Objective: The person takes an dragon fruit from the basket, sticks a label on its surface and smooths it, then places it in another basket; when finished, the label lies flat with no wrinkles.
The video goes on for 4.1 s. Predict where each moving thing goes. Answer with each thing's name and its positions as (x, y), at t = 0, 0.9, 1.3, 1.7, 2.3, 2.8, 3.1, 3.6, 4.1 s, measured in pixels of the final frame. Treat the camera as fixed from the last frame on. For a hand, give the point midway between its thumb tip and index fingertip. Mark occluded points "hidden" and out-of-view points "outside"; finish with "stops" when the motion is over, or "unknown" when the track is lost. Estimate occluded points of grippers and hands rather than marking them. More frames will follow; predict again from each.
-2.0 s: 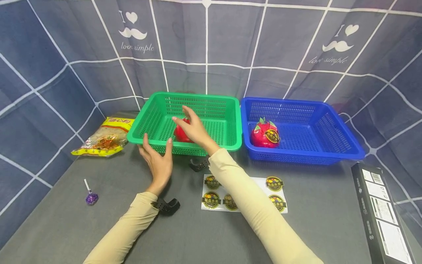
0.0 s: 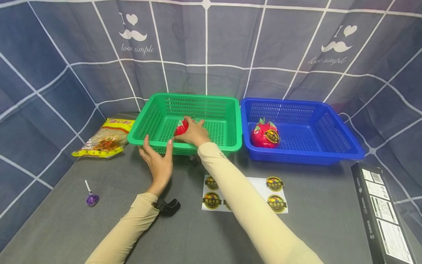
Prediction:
red dragon fruit with green tips: (185, 131) (187, 130) (187, 130) (191, 131) (196, 124) (204, 126) (210, 137) (216, 168) (218, 213)
right hand: (176, 126) (179, 125) (180, 122) (187, 118) (196, 113) (208, 115) (215, 128) (221, 162) (223, 212)

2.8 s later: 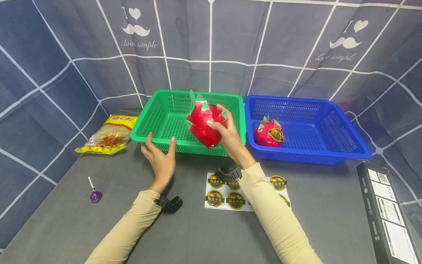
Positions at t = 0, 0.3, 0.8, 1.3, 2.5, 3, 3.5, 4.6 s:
red dragon fruit with green tips: (207, 124) (213, 136) (219, 167) (221, 213) (220, 235) (225, 229) stops
right hand: (212, 113) (219, 127) (224, 161) (226, 211) (222, 241) (229, 229) (245, 209) (276, 185)

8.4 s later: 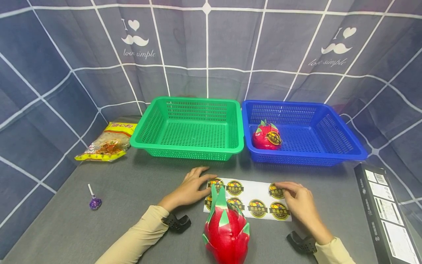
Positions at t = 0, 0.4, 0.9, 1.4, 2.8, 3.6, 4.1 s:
red dragon fruit with green tips: (227, 234) (227, 234) (227, 234) (227, 234) (232, 227) (226, 192) (224, 191)
round gold and black label: (276, 191) (275, 186) (275, 185) (265, 193) (261, 199) (255, 207) (244, 207)
left hand: (213, 185) (211, 183) (211, 171) (221, 197) (233, 209) (215, 175) (215, 176)
right hand: (282, 189) (281, 187) (278, 187) (269, 195) (266, 202) (260, 207) (239, 205)

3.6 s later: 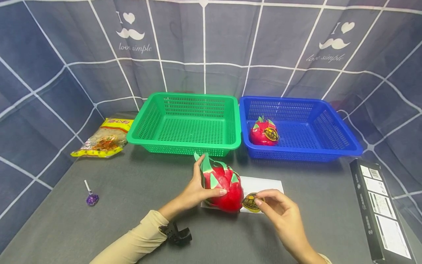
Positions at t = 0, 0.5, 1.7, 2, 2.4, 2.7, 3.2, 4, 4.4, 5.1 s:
round gold and black label: (252, 202) (241, 203) (236, 200) (237, 196) (237, 193) (237, 194) (239, 196) (238, 195) (236, 195) (238, 201)
right hand: (256, 203) (236, 201) (233, 190) (237, 184) (233, 187) (233, 187) (233, 185) (235, 182) (238, 180) (236, 184)

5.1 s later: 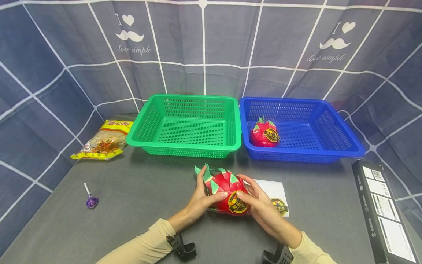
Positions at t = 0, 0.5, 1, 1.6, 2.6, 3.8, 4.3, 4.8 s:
red dragon fruit with green tips: (229, 193) (230, 198) (230, 201) (232, 208) (234, 216) (248, 197) (274, 175) (311, 141)
round gold and black label: (238, 203) (238, 213) (239, 221) (239, 230) (241, 246) (252, 220) (279, 196) (313, 154)
left hand: (213, 179) (217, 181) (219, 185) (223, 189) (232, 204) (229, 193) (226, 188) (235, 172)
right hand: (237, 186) (232, 193) (231, 198) (237, 193) (231, 216) (250, 191) (281, 165) (323, 128)

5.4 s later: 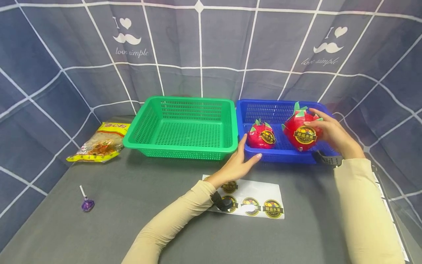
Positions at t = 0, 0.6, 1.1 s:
red dragon fruit with green tips: (303, 130) (296, 136) hidden
right hand: (310, 114) (299, 124) unknown

